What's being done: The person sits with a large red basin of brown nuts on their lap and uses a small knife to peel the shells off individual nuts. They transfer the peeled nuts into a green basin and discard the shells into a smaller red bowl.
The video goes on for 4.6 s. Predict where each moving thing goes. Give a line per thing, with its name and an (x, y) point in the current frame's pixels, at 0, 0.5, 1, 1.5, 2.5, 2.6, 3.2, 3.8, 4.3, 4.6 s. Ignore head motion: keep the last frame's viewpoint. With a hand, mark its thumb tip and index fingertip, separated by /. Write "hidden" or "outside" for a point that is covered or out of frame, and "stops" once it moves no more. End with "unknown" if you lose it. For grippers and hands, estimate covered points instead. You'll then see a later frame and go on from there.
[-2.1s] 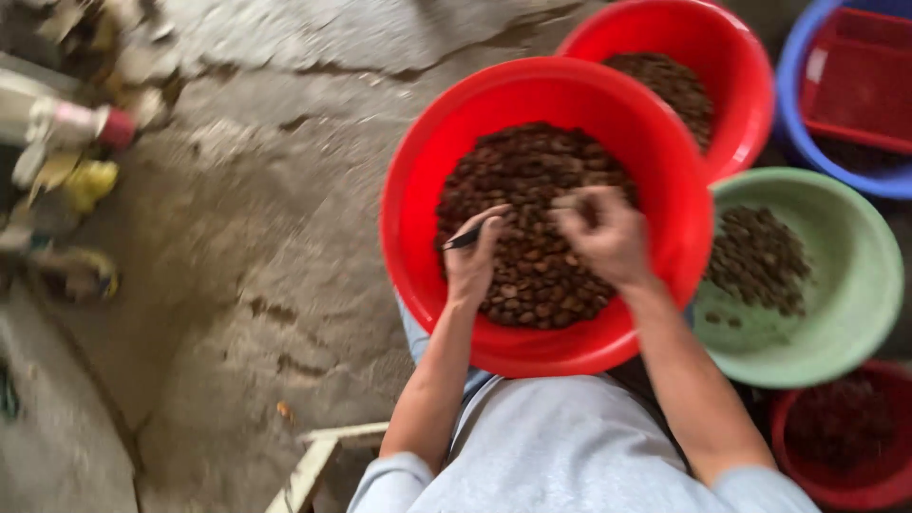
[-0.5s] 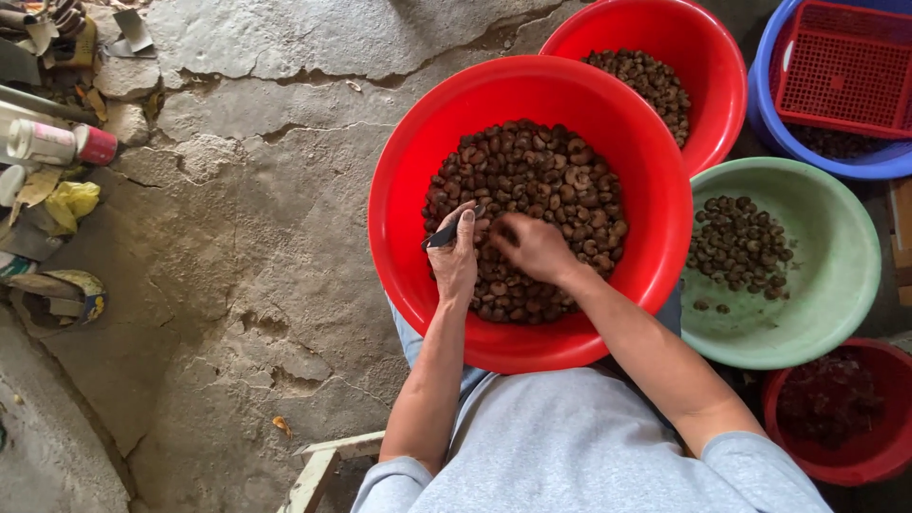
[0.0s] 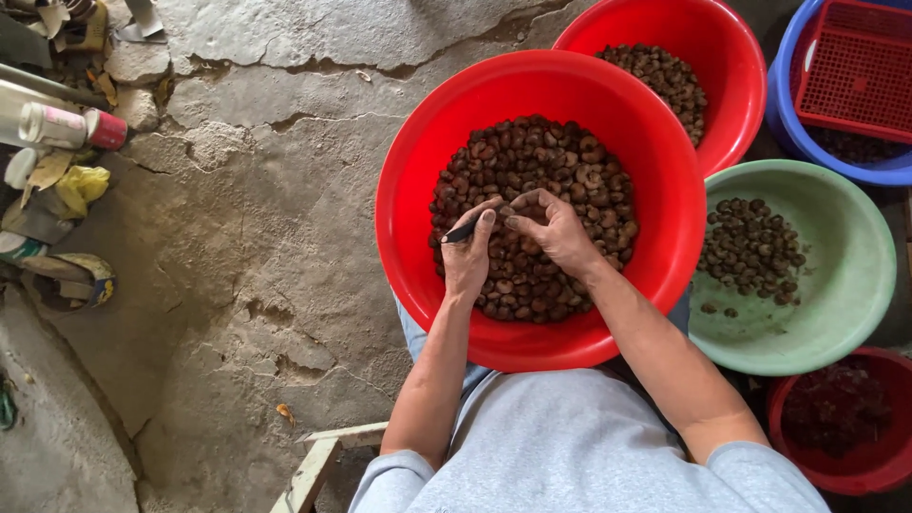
brown nut: (506, 212) (509, 209) (505, 208) (566, 183) hidden hidden hidden hidden hidden hidden
right hand: (510, 219)/(517, 206) (514, 213)/(510, 204) (514, 213)/(514, 203) (566, 195)/(571, 183) (512, 241)/(509, 233) (519, 250)/(516, 233) (520, 207)/(513, 205) (525, 211)/(520, 200) (511, 219)/(521, 203) (521, 212)/(533, 199)

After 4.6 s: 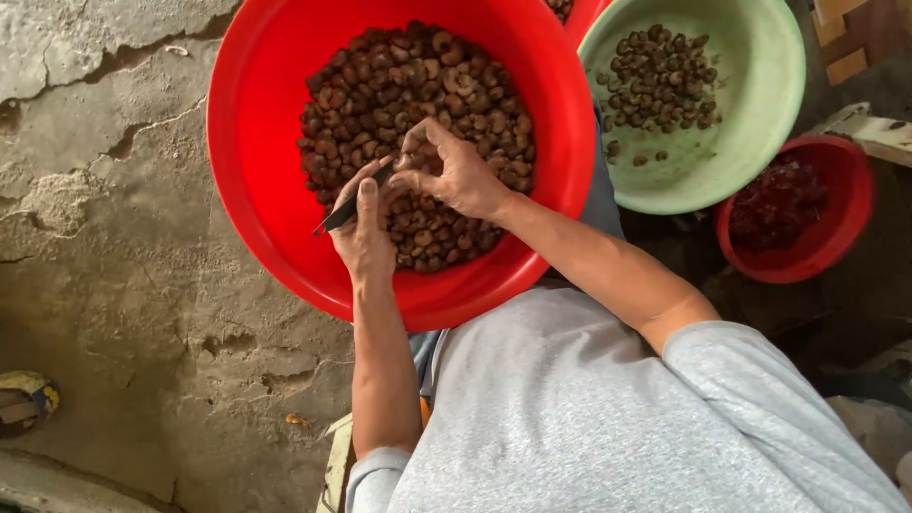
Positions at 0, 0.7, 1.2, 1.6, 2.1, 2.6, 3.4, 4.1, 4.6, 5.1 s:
brown nut: (399, 167) (398, 160) (399, 156) (409, 140) hidden hidden hidden hidden hidden hidden
right hand: (397, 172)/(404, 149) (404, 165)/(390, 144) (412, 163)/(390, 144) (426, 139)/(408, 130) (650, 48)/(670, 16) (448, 144)/(443, 132) (408, 167)/(397, 141) (409, 176)/(404, 146) stops

